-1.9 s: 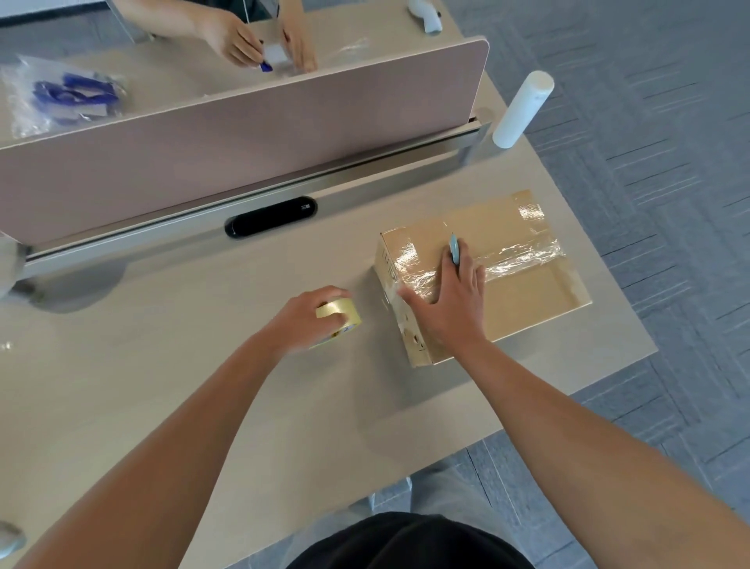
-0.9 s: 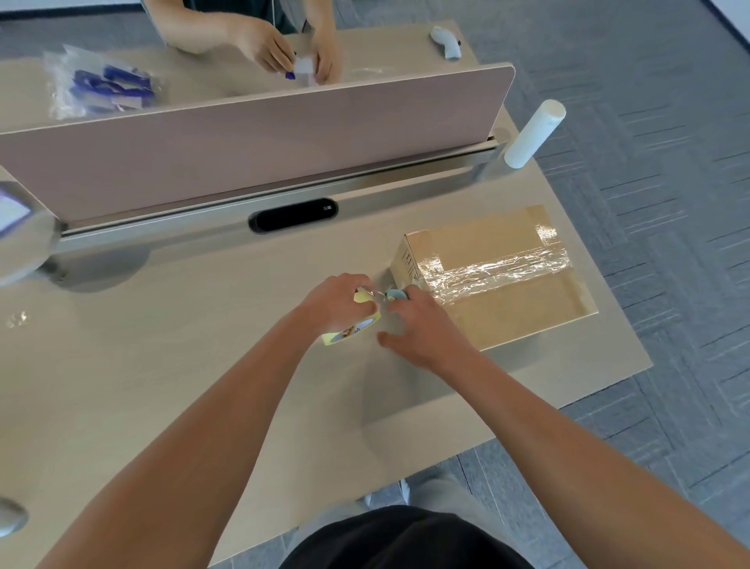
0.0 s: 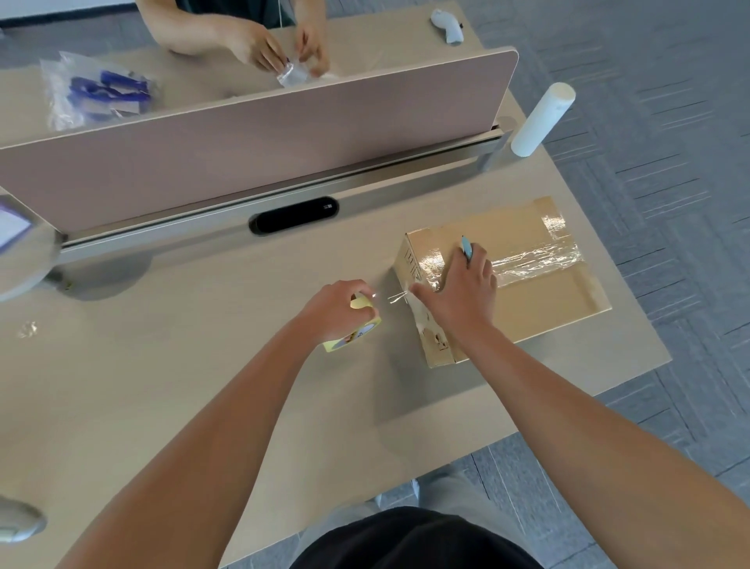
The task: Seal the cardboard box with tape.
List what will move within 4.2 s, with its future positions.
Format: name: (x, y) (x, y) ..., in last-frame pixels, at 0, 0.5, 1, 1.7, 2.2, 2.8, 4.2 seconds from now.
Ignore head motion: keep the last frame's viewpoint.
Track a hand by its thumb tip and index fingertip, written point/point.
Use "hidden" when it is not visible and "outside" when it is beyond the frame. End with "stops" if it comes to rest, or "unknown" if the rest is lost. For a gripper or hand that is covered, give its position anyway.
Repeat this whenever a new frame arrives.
yellowish roll of clear tape: (354, 324) (360, 323) (344, 338) (353, 345) (327, 364) (294, 461) outside
small light blue box cutter: (466, 248) (464, 248) (462, 247) (456, 257) (420, 271) (350, 374) (351, 384)
left hand: (373, 309)/(376, 298) (376, 312)/(380, 303) (358, 326)/(362, 313) (367, 325)/(363, 314) (330, 341)/(325, 331) (285, 455)/(280, 430) outside
right hand: (414, 285)/(450, 265) (418, 291)/(460, 255) (414, 288)/(458, 257) (440, 301)/(456, 261) (407, 315)/(418, 273) (352, 414)/(346, 377) (329, 547)/(341, 542)

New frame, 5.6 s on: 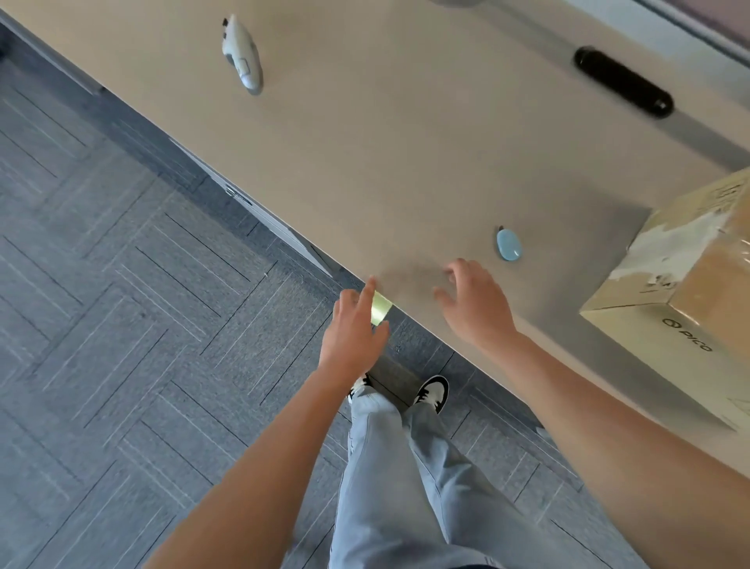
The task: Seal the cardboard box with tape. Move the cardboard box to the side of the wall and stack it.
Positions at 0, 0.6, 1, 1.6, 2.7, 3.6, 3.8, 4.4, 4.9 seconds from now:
taped brown cardboard box: (696, 293) (696, 293) (748, 304) (715, 301) outside hidden hidden hidden hidden
left hand: (384, 320)/(372, 275) (599, 352)/(602, 301) (677, 356)/(672, 306) (650, 325)/(632, 266) outside unknown
right hand: (438, 290)/(447, 275) (691, 416)/(702, 403) outside (748, 426)/outside outside unknown

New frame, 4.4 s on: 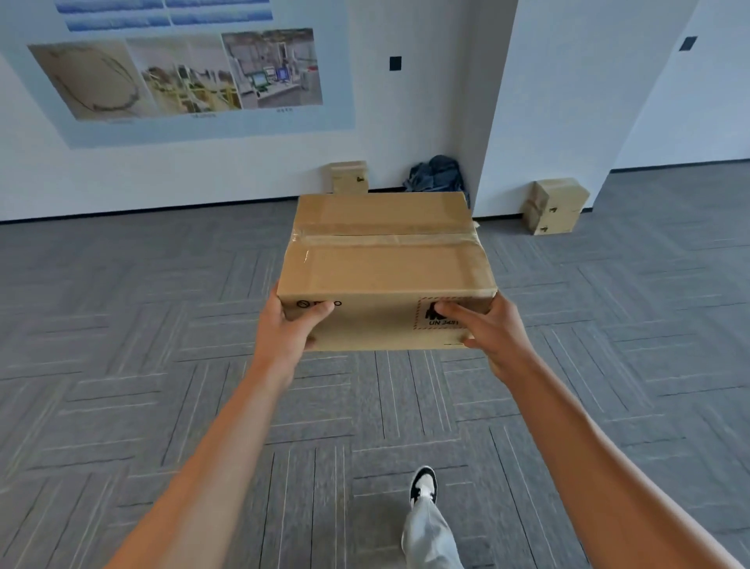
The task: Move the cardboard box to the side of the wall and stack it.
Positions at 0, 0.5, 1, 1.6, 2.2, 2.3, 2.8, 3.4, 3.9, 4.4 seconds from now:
taped brown cardboard box: (387, 264) (365, 143) (330, 90) (340, 76) (335, 77) (336, 81) (346, 135) (346, 149) stops
left hand: (331, 303)/(305, 288) (334, 168)/(317, 164) (309, 109)/(299, 107) (325, 91)/(317, 90) (323, 90)/(317, 88) (324, 94)/(318, 92) (337, 145)/(329, 145) (339, 158)/(332, 157) stops
right hand: (437, 307)/(455, 289) (395, 166)/(406, 160) (352, 108)/(362, 105) (356, 90)/(363, 89) (347, 90)/(354, 90) (348, 94)/(355, 94) (356, 144)/(361, 143) (356, 157)/(361, 155) stops

